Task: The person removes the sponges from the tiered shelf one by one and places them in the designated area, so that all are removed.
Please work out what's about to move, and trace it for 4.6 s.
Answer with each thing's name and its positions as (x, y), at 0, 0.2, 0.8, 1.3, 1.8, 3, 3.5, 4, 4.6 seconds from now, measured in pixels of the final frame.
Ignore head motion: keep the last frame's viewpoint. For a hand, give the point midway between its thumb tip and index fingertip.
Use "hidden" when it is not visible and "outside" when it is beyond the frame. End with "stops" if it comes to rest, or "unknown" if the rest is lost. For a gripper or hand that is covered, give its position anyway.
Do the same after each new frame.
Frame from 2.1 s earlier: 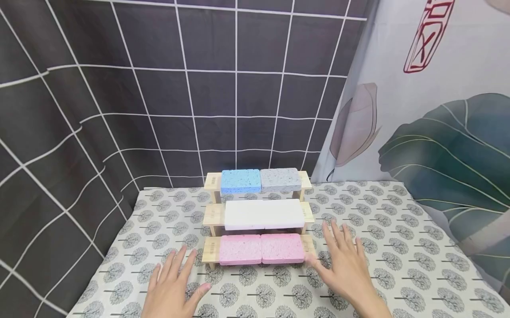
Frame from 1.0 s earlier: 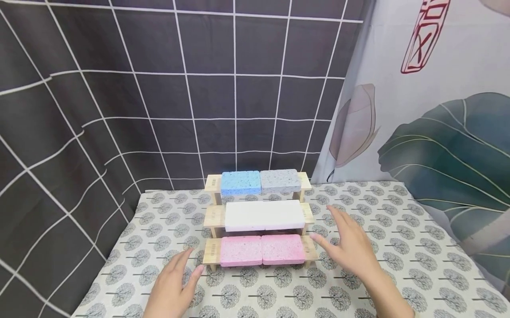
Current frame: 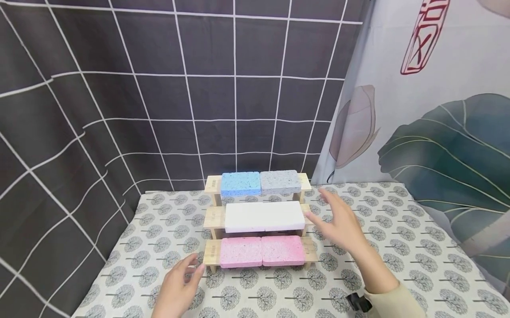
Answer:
gray sponge: (280, 181) (280, 181) (280, 181) (280, 181) (280, 181) (280, 181) (281, 182) (285, 181) (291, 182)
right hand: (316, 200) (314, 196) (311, 190) (305, 184) (301, 181) (292, 178) (290, 180) (294, 180) (300, 181)

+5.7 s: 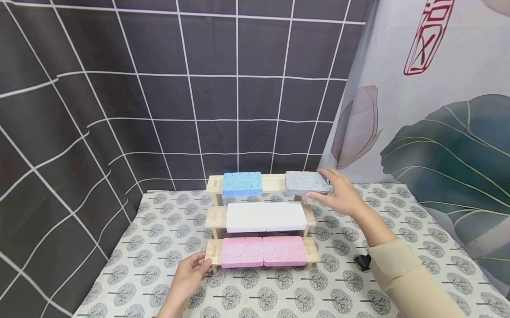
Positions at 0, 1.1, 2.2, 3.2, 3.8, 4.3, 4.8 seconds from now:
gray sponge: (307, 182) (320, 182) (329, 183) (341, 187) (339, 196) (335, 201) (332, 207)
right hand: (316, 181) (330, 181) (340, 182) (353, 188) (351, 197) (347, 203) (343, 207)

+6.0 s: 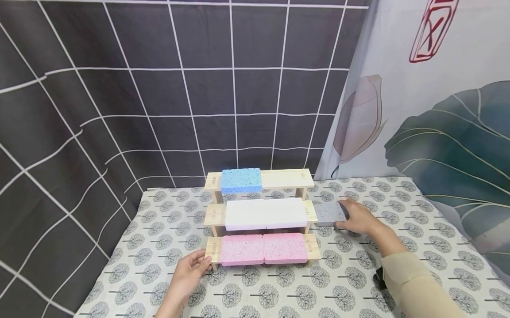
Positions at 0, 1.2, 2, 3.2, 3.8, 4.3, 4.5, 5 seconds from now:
right hand: (341, 213) (344, 198) (334, 181) (316, 174) (305, 172) (295, 173) (292, 172) (283, 174)

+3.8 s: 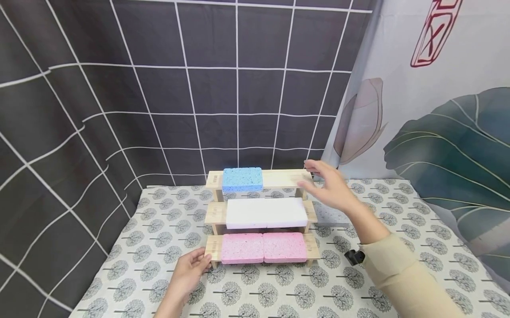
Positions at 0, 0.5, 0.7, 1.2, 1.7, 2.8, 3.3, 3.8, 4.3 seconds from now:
blue sponge: (242, 178) (242, 178) (242, 178) (242, 178) (242, 178) (242, 178) (243, 179) (245, 178) (253, 177)
right hand: (306, 172) (296, 173) (293, 172) (285, 173) (277, 174) (260, 175) (255, 178) (255, 177) (263, 176)

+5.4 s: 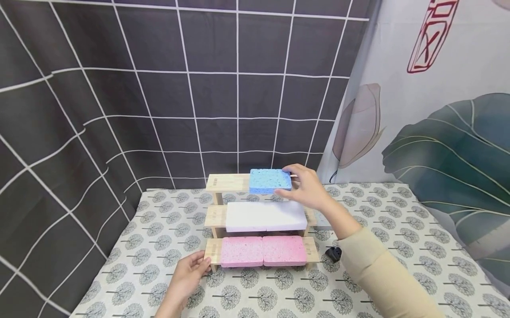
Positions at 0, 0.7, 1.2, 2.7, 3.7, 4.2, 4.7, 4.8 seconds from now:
blue sponge: (270, 181) (288, 180) (293, 181) (316, 179) (331, 180) (335, 181) (340, 184) (342, 186)
right hand: (283, 181) (298, 181) (304, 181) (329, 180) (344, 180) (348, 181) (355, 184) (356, 186)

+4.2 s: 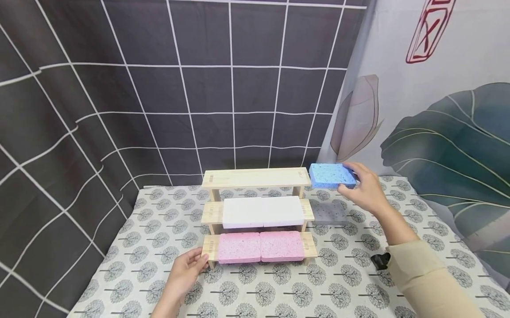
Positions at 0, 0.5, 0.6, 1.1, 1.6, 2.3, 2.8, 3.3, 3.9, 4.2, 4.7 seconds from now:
blue sponge: (332, 176) (338, 179) (339, 181) (345, 189) (350, 196) (361, 203) (365, 205) (361, 212) stops
right hand: (346, 176) (353, 179) (354, 181) (357, 189) (362, 196) (373, 201) (377, 203) (377, 206) (370, 197) (365, 197) (358, 197)

